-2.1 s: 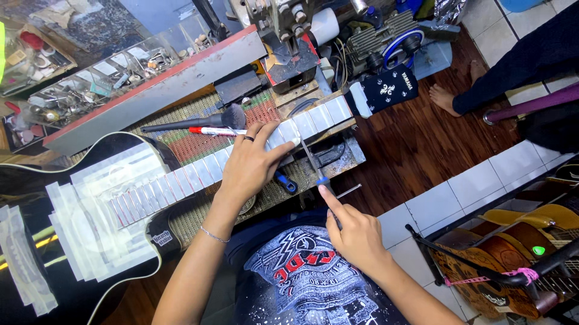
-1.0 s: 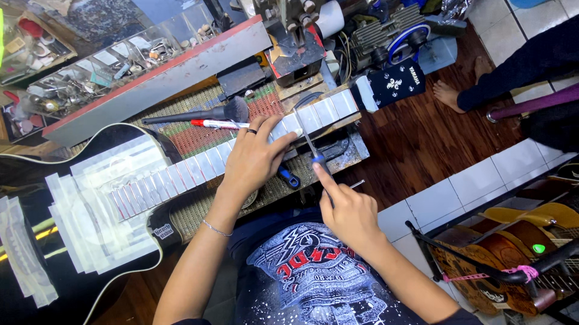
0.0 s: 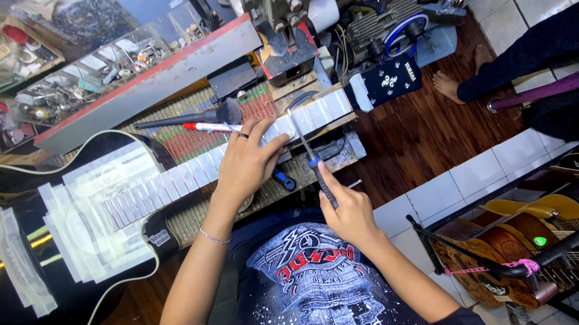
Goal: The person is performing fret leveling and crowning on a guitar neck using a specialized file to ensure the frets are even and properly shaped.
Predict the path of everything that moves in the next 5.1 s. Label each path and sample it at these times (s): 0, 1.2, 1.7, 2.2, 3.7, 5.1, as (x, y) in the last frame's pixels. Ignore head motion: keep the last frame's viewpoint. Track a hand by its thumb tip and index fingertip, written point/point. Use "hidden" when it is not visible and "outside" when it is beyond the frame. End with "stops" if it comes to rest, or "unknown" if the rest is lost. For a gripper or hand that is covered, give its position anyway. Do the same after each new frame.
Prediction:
fret file with blue and black handle: (314, 162) (367, 192) (348, 166) (318, 187) (344, 157) (338, 172)
left hand: (278, 148)/(287, 135) (306, 137)/(301, 109) (300, 143)/(291, 123) (283, 158)/(280, 143) (318, 170)/(324, 157) (292, 145)/(305, 132)
right hand: (323, 195)/(319, 165) (362, 199)/(365, 191) (351, 188)/(349, 180) (336, 208)/(326, 188) (357, 192)/(353, 158) (354, 205)/(347, 177)

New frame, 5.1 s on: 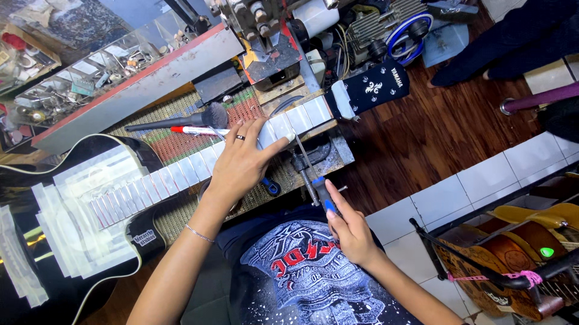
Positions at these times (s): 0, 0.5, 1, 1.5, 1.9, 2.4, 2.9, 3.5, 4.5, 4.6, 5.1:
fret file with blue and black handle: (318, 181) (317, 181) (316, 179) (316, 177) (320, 179) (318, 172) (318, 175) (317, 169) (339, 193) (341, 193) (320, 185)
left hand: (272, 152)/(284, 140) (272, 153)/(284, 138) (272, 152)/(283, 135) (272, 152)/(283, 136) (272, 151)/(282, 135) (272, 150)/(284, 137) (273, 150)/(286, 138) (280, 150)/(288, 136) (332, 180)/(344, 166) (334, 183)/(347, 170) (303, 174)/(310, 159)
right hand: (332, 215)/(327, 185) (331, 209)/(325, 180) (330, 207)/(324, 176) (331, 207)/(325, 177) (336, 206)/(329, 176) (334, 200)/(329, 170) (334, 205)/(328, 176) (330, 201)/(326, 171) (337, 225)/(348, 195) (336, 226)/(350, 196) (316, 223)/(330, 190)

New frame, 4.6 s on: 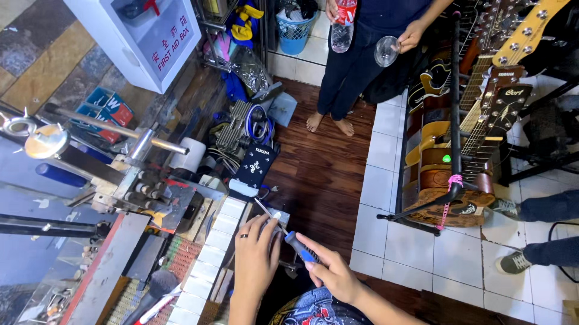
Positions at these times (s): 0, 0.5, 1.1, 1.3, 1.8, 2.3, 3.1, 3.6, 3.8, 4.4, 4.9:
fret file with blue and black handle: (289, 237) (275, 247) (270, 244) (274, 247) (277, 245) (274, 242) (274, 242) (276, 244) (277, 245) (279, 246) (271, 244)
left hand: (279, 235)/(277, 220) (254, 250)/(249, 236) (228, 258)/(221, 245) (226, 258)/(226, 246) (226, 259)/(226, 247) (226, 257)/(227, 246) (226, 257)/(228, 245) (226, 256)/(229, 244) (225, 256)/(229, 243) (228, 257)/(229, 245) (203, 282)/(180, 281)
right hand: (307, 261)/(297, 234) (296, 275)/(283, 244) (298, 260)/(279, 238) (303, 259)/(280, 239) (307, 255)/(282, 239) (303, 258)/(281, 236) (301, 254)/(280, 237) (302, 254)/(282, 238) (304, 255)/(283, 238) (304, 258)/(284, 241) (298, 255)/(278, 236)

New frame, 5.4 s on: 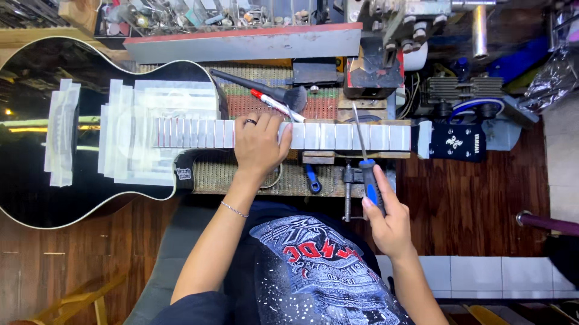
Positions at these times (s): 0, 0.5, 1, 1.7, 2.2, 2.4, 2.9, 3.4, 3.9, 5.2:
fret file with blue and black handle: (366, 163) (339, 100) (338, 101) (337, 101) (338, 100) (338, 101) (369, 168) (360, 177) (365, 175) (372, 192)
long grey leveling beam with red edge: (242, 43) (242, 43) (242, 43) (242, 43) (242, 43) (242, 43) (242, 42) (258, 43) (265, 34) (274, 29)
left hand: (290, 126)/(281, 120) (285, 124)/(279, 123) (285, 124)/(281, 123) (284, 122)/(281, 118) (282, 123)/(282, 118) (283, 123)/(282, 118) (254, 50)/(268, 14) (269, 48)/(285, 30) (275, 45)/(292, 20) (345, 147)/(356, 142)
right hand: (368, 198)/(377, 166) (346, 135)/(348, 106) (346, 135)/(347, 105) (345, 135)/(346, 105) (345, 135)/(345, 106) (345, 136)/(345, 107) (368, 206)/(380, 177) (360, 214)/(369, 185) (363, 210)/(373, 182) (372, 227)/(379, 199)

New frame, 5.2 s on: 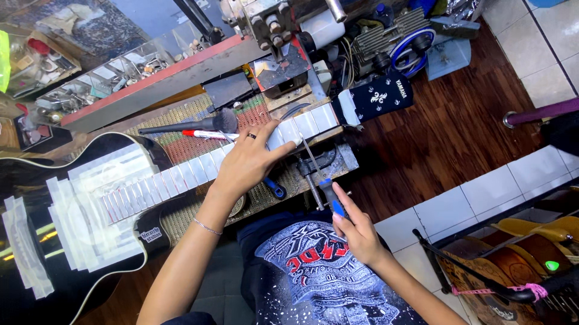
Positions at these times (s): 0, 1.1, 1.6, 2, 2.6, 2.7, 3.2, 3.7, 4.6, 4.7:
fret file with blue and black handle: (325, 182) (322, 185) (323, 185) (315, 159) (318, 166) (320, 172) (319, 176) (314, 165) (314, 161) (321, 170)
left hand: (281, 154)/(290, 145) (268, 153)/(292, 141) (270, 151)/(291, 141) (280, 152)/(291, 143) stops
right hand: (337, 215)/(334, 186) (332, 217)/(332, 188) (335, 215)/(333, 186) (328, 193)/(325, 164) (334, 196)/(327, 167) (333, 200)/(328, 170) (334, 207)/(330, 178) (327, 201)/(323, 173) (331, 192)/(326, 163) (338, 199)/(330, 169)

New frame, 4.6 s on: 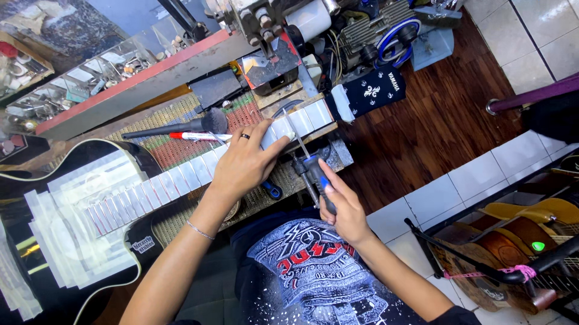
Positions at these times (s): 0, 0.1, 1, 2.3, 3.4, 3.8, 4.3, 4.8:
fret file with blue and black handle: (310, 161) (318, 170) (321, 180) (315, 175) (311, 174) (310, 171) (310, 171) (317, 183)
right hand: (330, 192)/(323, 162) (337, 198)/(327, 169) (339, 205)/(330, 178) (324, 211)/(317, 186) (321, 207)/(316, 179) (322, 207)/(317, 180) (323, 205)/(318, 177) (328, 216)/(324, 188)

